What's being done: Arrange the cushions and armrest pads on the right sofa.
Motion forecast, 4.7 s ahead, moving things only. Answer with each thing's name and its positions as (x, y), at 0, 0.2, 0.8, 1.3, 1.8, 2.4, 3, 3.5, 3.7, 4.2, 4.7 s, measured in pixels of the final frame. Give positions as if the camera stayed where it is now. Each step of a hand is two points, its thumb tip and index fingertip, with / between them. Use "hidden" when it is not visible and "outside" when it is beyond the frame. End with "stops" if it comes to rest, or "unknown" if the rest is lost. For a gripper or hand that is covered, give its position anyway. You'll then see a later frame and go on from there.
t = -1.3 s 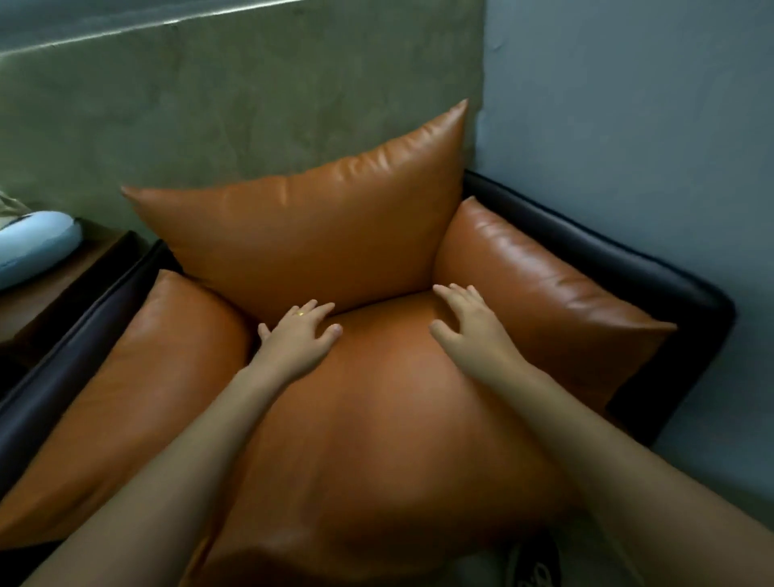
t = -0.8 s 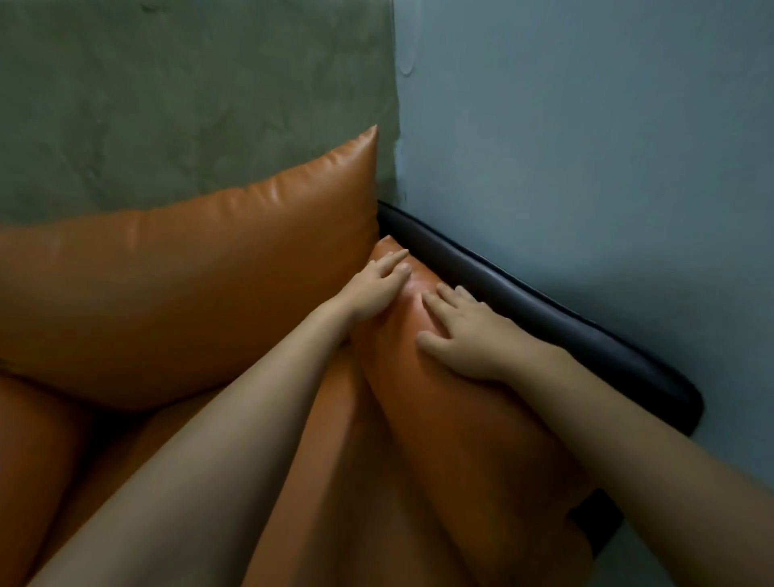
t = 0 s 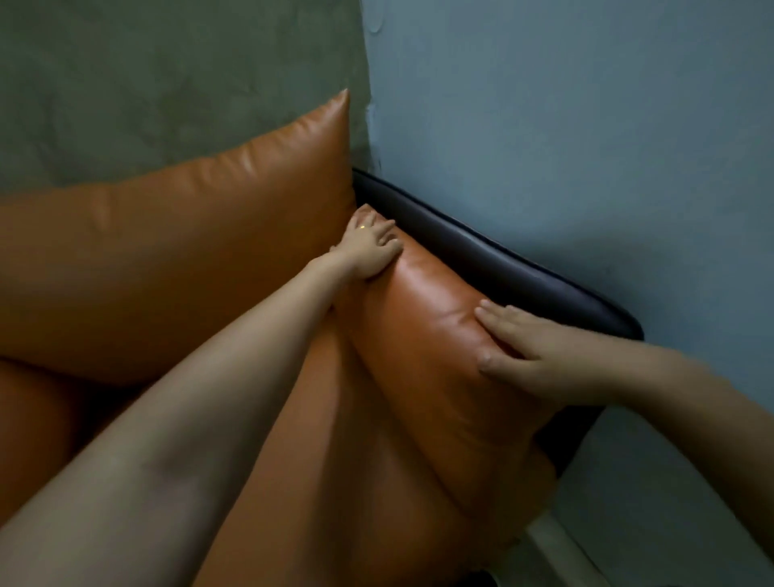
orange leather armrest cushion: (435, 351) (435, 355) (440, 352) (422, 336) (420, 327) (412, 333) (442, 346) stops
orange leather seat cushion: (321, 472) (321, 472) (321, 472) (321, 472) (321, 472) (321, 472) (321, 472) (339, 420) (336, 417) (323, 437) (308, 451)
left hand: (402, 243)/(393, 224) (436, 264)/(444, 244) (420, 334)/(406, 301) (509, 466)/(439, 428) (496, 439)/(433, 411) (410, 507)/(382, 455) outside outside outside outside outside
right hand: (475, 356)/(473, 302) (452, 331)/(458, 284) (489, 389)/(488, 327) (465, 361)/(470, 309) (457, 386)/(464, 329) (443, 373)/(459, 319) outside outside outside outside outside/(262, 584)

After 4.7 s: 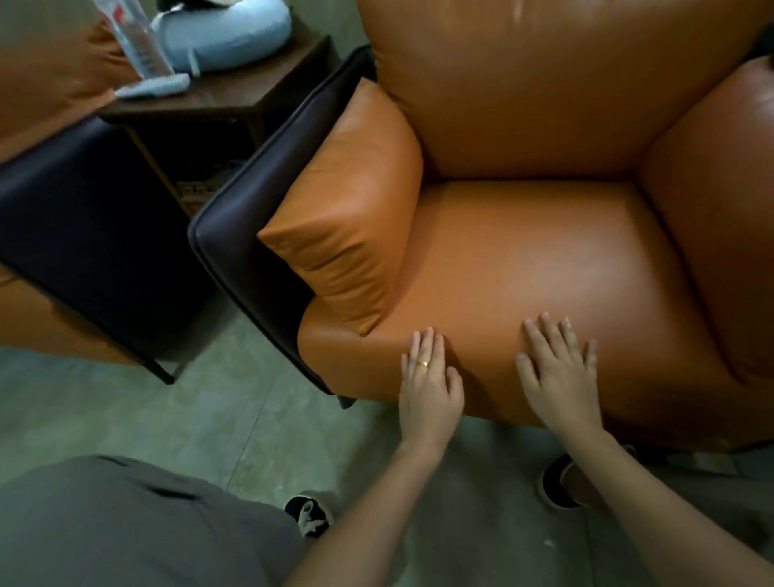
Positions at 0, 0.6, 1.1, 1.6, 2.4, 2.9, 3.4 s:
orange leather seat cushion: (532, 290) (527, 277) (536, 284) (533, 284) (548, 291) (548, 283) (538, 285)
left hand: (452, 364)/(437, 333) (485, 338)/(473, 302) (527, 351)/(503, 303) (604, 367)/(588, 301) (638, 380)/(631, 314) (633, 386)/(648, 330) (521, 340)/(514, 300)
right hand: (522, 353)/(531, 321) (539, 337)/(551, 310) (626, 341)/(672, 339) (736, 352)/outside outside unknown

